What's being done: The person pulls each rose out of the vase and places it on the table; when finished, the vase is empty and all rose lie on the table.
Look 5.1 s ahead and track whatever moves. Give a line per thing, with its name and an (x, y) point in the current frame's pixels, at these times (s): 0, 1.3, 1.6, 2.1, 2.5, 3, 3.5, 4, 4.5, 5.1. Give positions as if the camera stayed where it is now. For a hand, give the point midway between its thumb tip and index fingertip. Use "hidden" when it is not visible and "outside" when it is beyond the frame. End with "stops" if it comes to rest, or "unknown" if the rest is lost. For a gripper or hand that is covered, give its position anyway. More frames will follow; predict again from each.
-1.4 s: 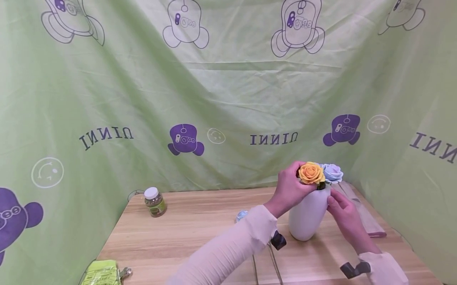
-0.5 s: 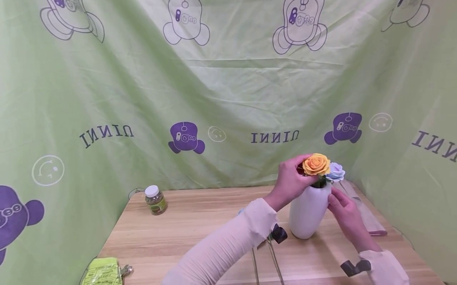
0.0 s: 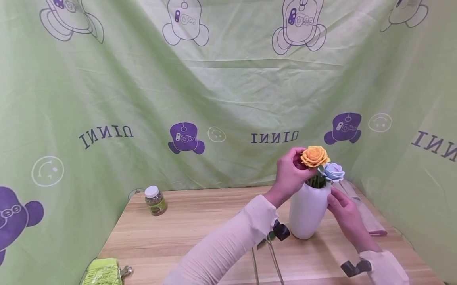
orange rose: (315, 158) (316, 144) (317, 141) (316, 135) (317, 130) (316, 127) (316, 120) (316, 113) (311, 101) (301, 92)
left hand: (315, 161) (316, 147) (317, 144) (316, 138) (316, 135) (316, 131) (316, 124) (315, 116) (309, 106) (300, 98)

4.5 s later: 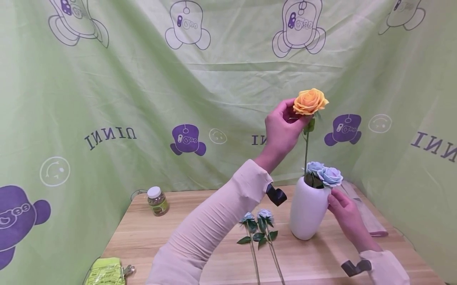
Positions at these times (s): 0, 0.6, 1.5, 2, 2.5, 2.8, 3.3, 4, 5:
orange rose: (310, 103) (300, 94) (276, 107) (256, 119) (241, 132) (234, 144) (234, 167) (230, 190) (233, 204)
left hand: (309, 108) (299, 99) (277, 113) (259, 124) (243, 137) (237, 150) (236, 174) (233, 199) (234, 213)

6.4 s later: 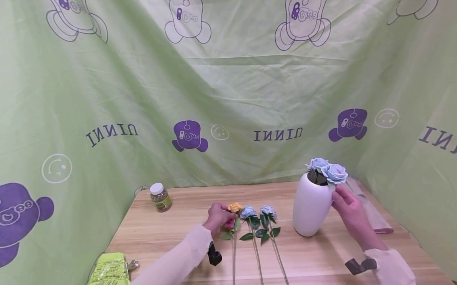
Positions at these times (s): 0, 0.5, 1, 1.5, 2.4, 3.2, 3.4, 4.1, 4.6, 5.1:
left hand: (234, 216) (233, 220) (226, 209) (248, 194) (297, 173) (307, 168) (315, 171) (316, 179) (317, 171) (315, 167)

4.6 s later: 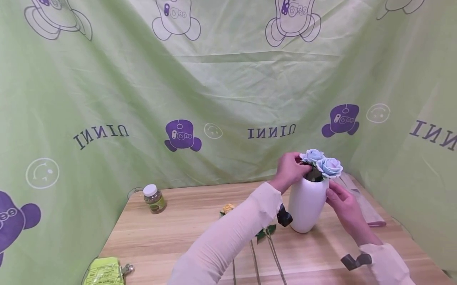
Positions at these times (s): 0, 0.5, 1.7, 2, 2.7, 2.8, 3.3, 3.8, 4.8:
light blue rose: (312, 157) (309, 154) (317, 145) (317, 140) (315, 130) (313, 127) (309, 115) (310, 106) (309, 89)
left hand: (311, 167) (308, 163) (316, 148) (317, 143) (315, 134) (313, 132) (310, 121) (311, 111) (310, 96)

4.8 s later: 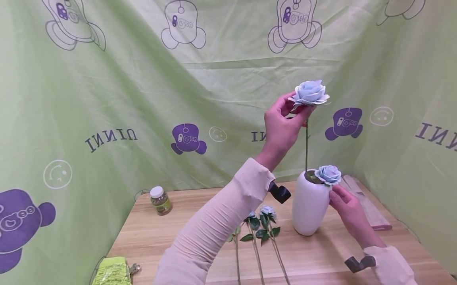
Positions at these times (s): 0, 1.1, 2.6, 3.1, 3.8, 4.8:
light blue rose: (310, 93) (275, 103) (227, 152) (220, 173) (219, 194) (218, 204)
left hand: (311, 99) (278, 108) (230, 156) (223, 179) (219, 202) (219, 212)

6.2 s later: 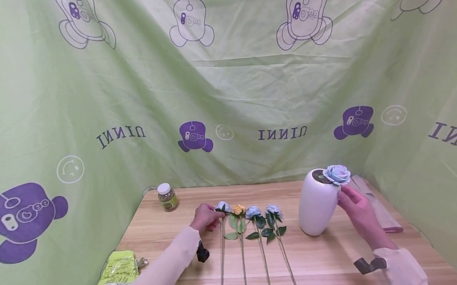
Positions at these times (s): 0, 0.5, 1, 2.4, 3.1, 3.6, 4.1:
left hand: (220, 216) (211, 206) (217, 217) (300, 172) (328, 172) (333, 178) (334, 185)

